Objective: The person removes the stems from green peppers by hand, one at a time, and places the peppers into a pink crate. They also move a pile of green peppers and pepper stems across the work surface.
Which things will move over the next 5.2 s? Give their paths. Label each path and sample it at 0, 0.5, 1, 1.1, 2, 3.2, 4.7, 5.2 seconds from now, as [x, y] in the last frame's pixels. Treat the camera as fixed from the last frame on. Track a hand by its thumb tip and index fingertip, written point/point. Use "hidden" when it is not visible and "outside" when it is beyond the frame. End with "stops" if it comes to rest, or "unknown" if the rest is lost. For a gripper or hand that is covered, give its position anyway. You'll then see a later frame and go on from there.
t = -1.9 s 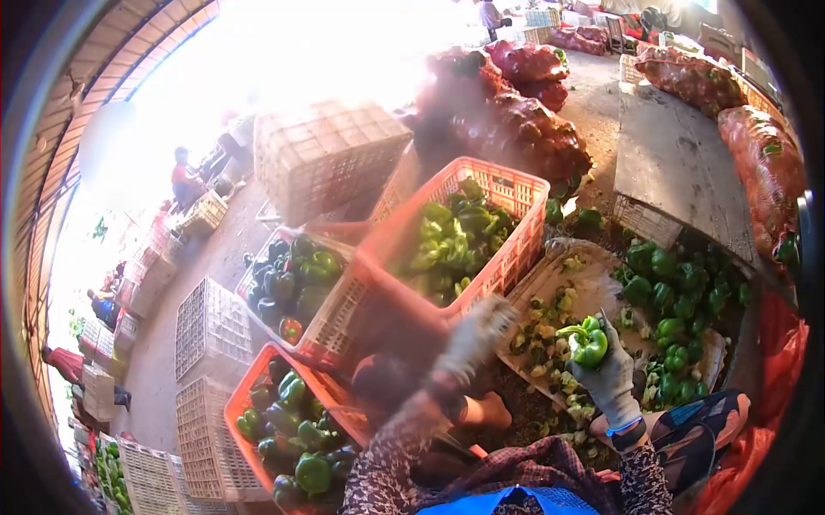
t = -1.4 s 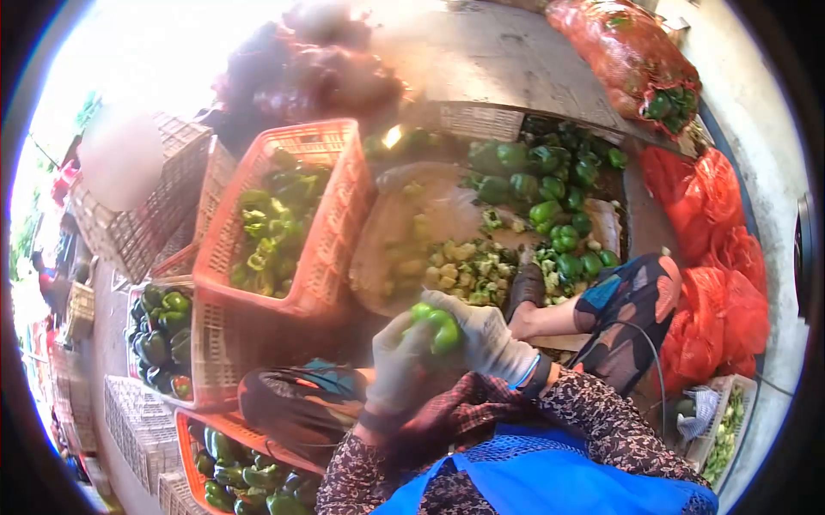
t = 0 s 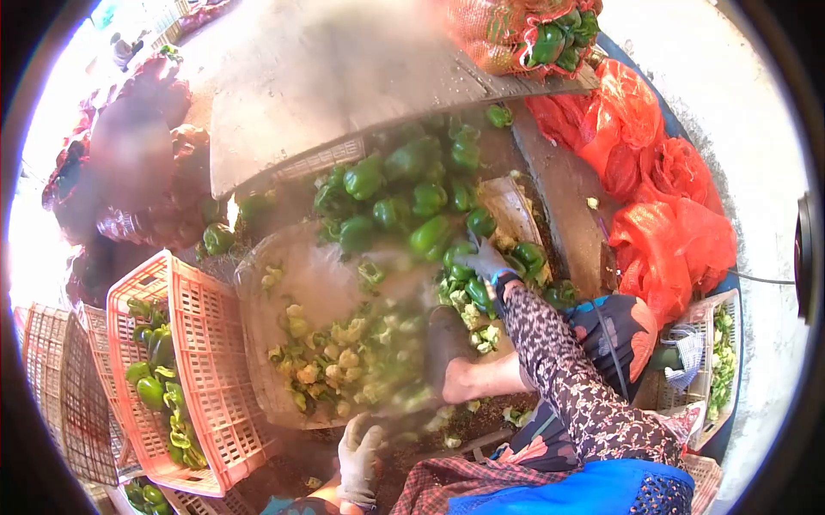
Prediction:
small knife: hidden hidden outside hidden hidden [384, 486] [437, 313] [409, 429]
green pepper: [460, 259] [315, 487] outside outside outside [382, 506] hidden hidden
green pepper: [480, 294] [480, 294] [480, 294] [480, 294] [480, 294] [480, 294] [407, 330] outside
left hand: [373, 427]/[367, 414] [279, 510]/[305, 463] outside outside outside [421, 514]/[358, 505] [255, 463]/[213, 449] outside
right hand: [454, 259]/[473, 232] [344, 504]/[290, 481] outside outside outside outside/[371, 504] [424, 355]/[416, 313] outside

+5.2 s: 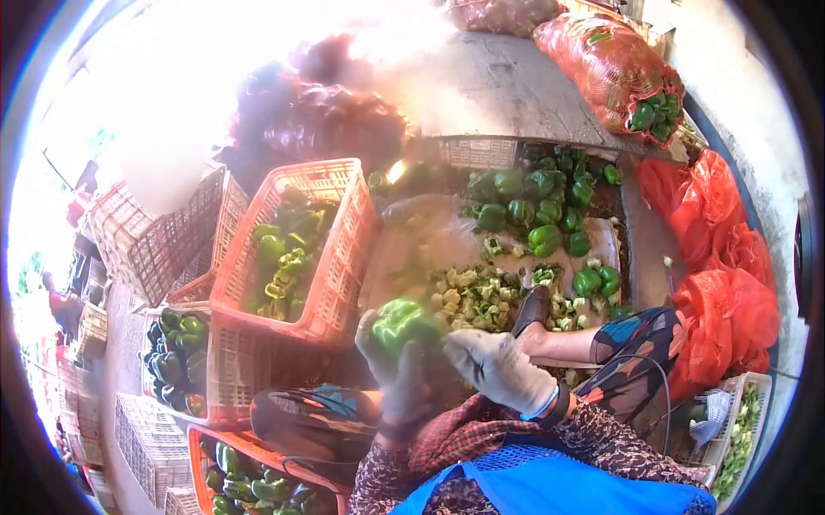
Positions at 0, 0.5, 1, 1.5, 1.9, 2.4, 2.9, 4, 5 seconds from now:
small knife: [507, 294] [451, 364] [469, 327] [485, 293] [471, 296] [454, 300] hidden [548, 227] [437, 355]
green pepper: [405, 328] [403, 333] [480, 353] [442, 332] [351, 337] [438, 343] [268, 231] hidden hidden
green pepper: [586, 281] [586, 281] [586, 281] [586, 281] [586, 281] [586, 281] [586, 281] [530, 232] [373, 313]
left hand: [411, 341]/[377, 311] [385, 344]/[369, 314] [489, 369]/[471, 335] [412, 336]/[421, 323] [361, 338]/[340, 321] [467, 362]/[445, 312] [299, 227]/[255, 218] [394, 281]/[383, 260] [382, 331]/[335, 301]
right hand: [452, 352]/[447, 342] [466, 382]/[463, 380] [484, 384]/[474, 352] [481, 325]/[467, 302] [310, 214]/[315, 176] [449, 328]/[439, 302] [484, 254]/[486, 225] [535, 240]/[542, 221] [461, 370]/[448, 361]

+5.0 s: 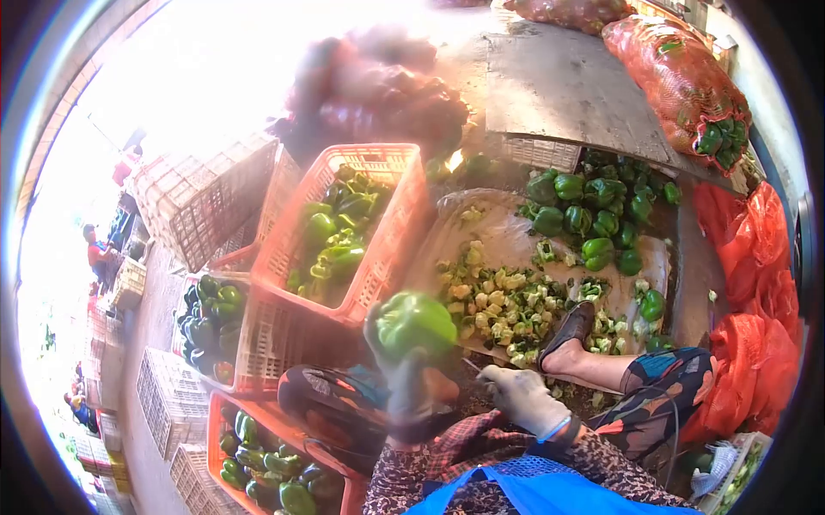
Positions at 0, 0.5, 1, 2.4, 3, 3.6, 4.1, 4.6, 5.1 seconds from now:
small knife: [473, 367] [498, 343] [495, 320] hidden hidden hidden [444, 339] [485, 382] [506, 365]
green pepper: [415, 326] [481, 373] [447, 374] hidden hidden hidden hidden hidden hidden
green pepper: [651, 305] [651, 305] [651, 305] hidden hidden [481, 314] [429, 343] [433, 334] [501, 363]
left hand: [422, 349]/[377, 305] [495, 396]/[481, 341] [449, 386]/[443, 372] [408, 324]/[394, 302] [359, 277]/[355, 286] [489, 295]/[501, 283] [451, 375]/[401, 329] [429, 380]/[397, 325] [501, 403]/[474, 347]
right hand: [494, 386]/[482, 375] [487, 401]/[489, 355] [490, 382]/[481, 319] [529, 297]/[526, 267] [644, 280]/[647, 270] [514, 322]/[510, 268] [461, 359]/[453, 367] [498, 400]/[494, 395] [492, 410]/[497, 343]

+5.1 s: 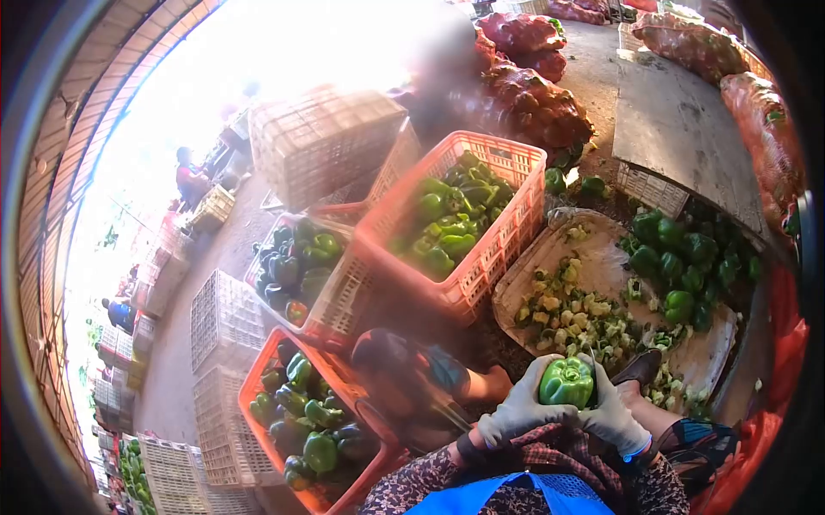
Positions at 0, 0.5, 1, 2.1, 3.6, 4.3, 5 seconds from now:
small knife: [583, 381] [609, 367] hidden hidden hidden [572, 356] [588, 353]
green pepper: [566, 382] [573, 393] [490, 327] [549, 362] hidden hidden hidden
green pepper: hidden hidden hidden hidden [687, 342] [557, 343] [512, 345]
left hand: [572, 413]/[564, 354] [558, 411]/[575, 376] [508, 344]/[487, 304] [537, 351]/[552, 340] [604, 310]/[601, 304] [580, 373]/[552, 312] [497, 352]/[505, 321]
right hand: [562, 417]/[582, 358] [588, 417]/[589, 375] [510, 213]/[539, 164] [568, 390]/[571, 362] [679, 366]/[700, 325] [575, 380]/[574, 372] [572, 383]/[579, 361]

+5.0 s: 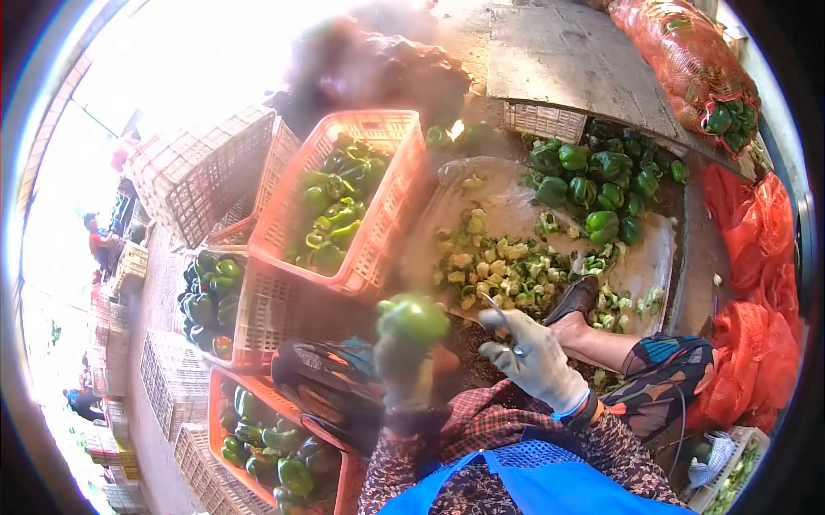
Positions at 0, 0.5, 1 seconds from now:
small knife: [495, 309] [484, 333] hidden
green pepper: [412, 322] [472, 358] [397, 328]
left hand: [394, 335]/[399, 298] [478, 376]/[474, 333] [381, 336]/[401, 301]
right hand: [486, 346]/[488, 320] [485, 391]/[483, 344] [399, 219]/[416, 150]

